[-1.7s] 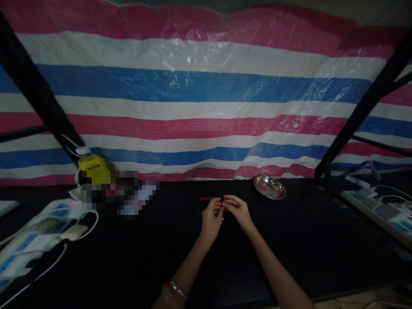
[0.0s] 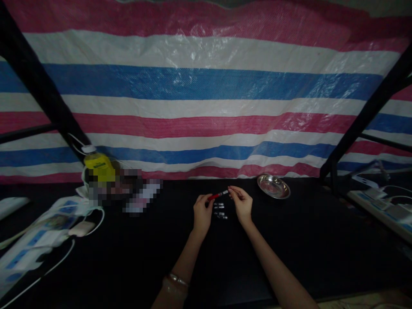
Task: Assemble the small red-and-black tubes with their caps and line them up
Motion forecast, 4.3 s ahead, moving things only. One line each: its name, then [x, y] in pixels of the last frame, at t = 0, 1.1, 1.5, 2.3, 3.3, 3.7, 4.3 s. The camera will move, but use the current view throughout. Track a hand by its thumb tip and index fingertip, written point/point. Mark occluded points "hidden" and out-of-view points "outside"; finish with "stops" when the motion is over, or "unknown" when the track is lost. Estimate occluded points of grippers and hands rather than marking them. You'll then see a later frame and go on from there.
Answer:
red pen with clear cap: [218, 195] [215, 195] [217, 197] [214, 200] stops
left hand: [212, 199]/[214, 196] [205, 194]/[208, 199] [203, 198]/[205, 196] [209, 203]/[208, 195] stops
right hand: [230, 190]/[229, 187] [226, 193]/[225, 192] [226, 195]/[226, 193] [225, 200]/[222, 197] [212, 227]/[213, 199] [212, 223]/[213, 199] [212, 222]/[213, 200]

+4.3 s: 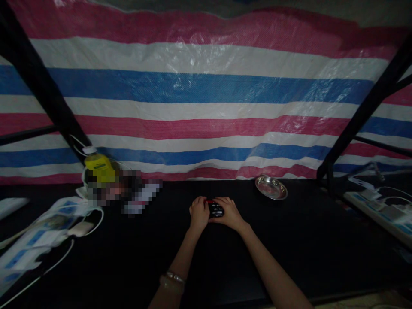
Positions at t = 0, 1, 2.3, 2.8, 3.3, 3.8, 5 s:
left hand: [205, 202]/[208, 199] [204, 200]/[206, 197] [190, 196]/[194, 195] stops
right hand: [210, 223]/[211, 201] [210, 222]/[212, 199] [225, 199]/[223, 200] [217, 205]/[219, 206] [217, 208]/[219, 208] [214, 216]/[217, 213] [215, 219]/[215, 214]

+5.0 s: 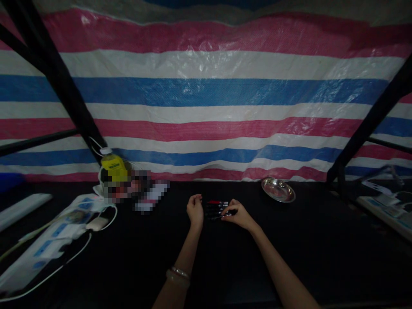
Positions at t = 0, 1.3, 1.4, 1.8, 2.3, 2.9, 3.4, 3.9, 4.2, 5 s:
black pen with clear cap: [220, 216] [237, 196] [237, 196] [229, 207] [228, 204] [226, 227] [225, 224] [224, 223] [222, 222] [221, 221]
left hand: [197, 196]/[201, 196] [200, 195]/[204, 194] [207, 195]/[208, 192] [226, 204]/[225, 195] [229, 206]/[226, 208] [225, 227]/[221, 223] [222, 228]/[220, 224] [221, 227]/[220, 223] [220, 226]/[219, 221] [208, 206]/[201, 207]
right hand: [221, 219]/[222, 214] [238, 194]/[234, 197] [238, 194]/[234, 197] [231, 201]/[234, 207] [237, 194]/[235, 202] [241, 201]/[237, 194] [239, 202]/[237, 193] [239, 201]/[237, 195] [229, 205]/[228, 203] [224, 208]/[224, 207]

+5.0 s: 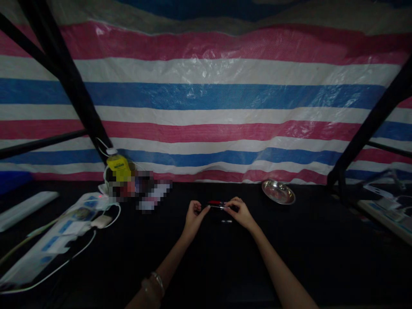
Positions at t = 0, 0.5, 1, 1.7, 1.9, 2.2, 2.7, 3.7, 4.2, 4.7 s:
black pen with clear cap: [218, 207] [231, 195] [224, 204] [222, 204] [221, 205] [222, 208] [220, 211] [220, 212] [219, 214] [219, 216]
left hand: [208, 206]/[202, 207] [210, 195]/[208, 200] [220, 207]/[221, 196] [217, 204]/[219, 198] [218, 205]/[222, 200] [218, 210]/[222, 208] [217, 213]/[220, 211] [217, 214]/[217, 212] [216, 214]/[217, 214] [220, 220]/[218, 213]
right hand: [224, 208]/[224, 207] [235, 197]/[233, 198] [230, 204]/[228, 206] [231, 204]/[228, 201] [235, 201]/[232, 198] [244, 194]/[243, 195] [237, 202]/[237, 203] [238, 201]/[239, 201] [228, 208]/[226, 206] [228, 209]/[227, 208]

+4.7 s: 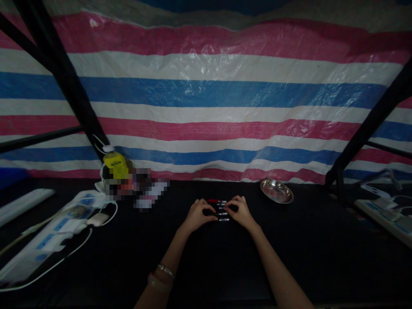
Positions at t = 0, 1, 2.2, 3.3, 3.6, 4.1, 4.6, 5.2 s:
black pen with clear cap: [218, 207] [236, 188] [217, 201] [217, 209] stops
left hand: [217, 219]/[216, 212] [207, 198]/[205, 196] [212, 201]/[211, 200] [214, 209]/[214, 206] [214, 210]/[214, 209] [213, 210]/[214, 209] stops
right hand: [226, 208]/[225, 207] [238, 194]/[236, 193] [234, 197]/[232, 193] [237, 202]/[235, 204] [237, 200]/[236, 203] [233, 203]/[235, 200] [231, 209]/[231, 200] [236, 209]/[232, 201]

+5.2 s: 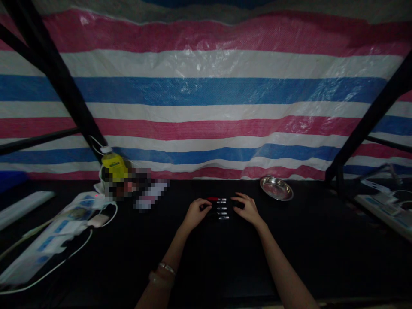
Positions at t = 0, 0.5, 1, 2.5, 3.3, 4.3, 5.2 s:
black pen with clear cap: [216, 203] [216, 203] [216, 202] [236, 197] [220, 206] [217, 204] [215, 203]
left hand: [210, 207]/[212, 205] [204, 200]/[204, 199] [205, 202]/[206, 200] [202, 199]/[203, 194] [213, 207]/[216, 203] [214, 206]/[219, 204] [220, 211]/[217, 203]
right hand: [236, 207]/[232, 199] [232, 203]/[230, 200] [227, 206]/[223, 201] [238, 200]/[236, 200] [230, 207]/[226, 204] [241, 210]/[236, 206] [233, 206]/[229, 200]

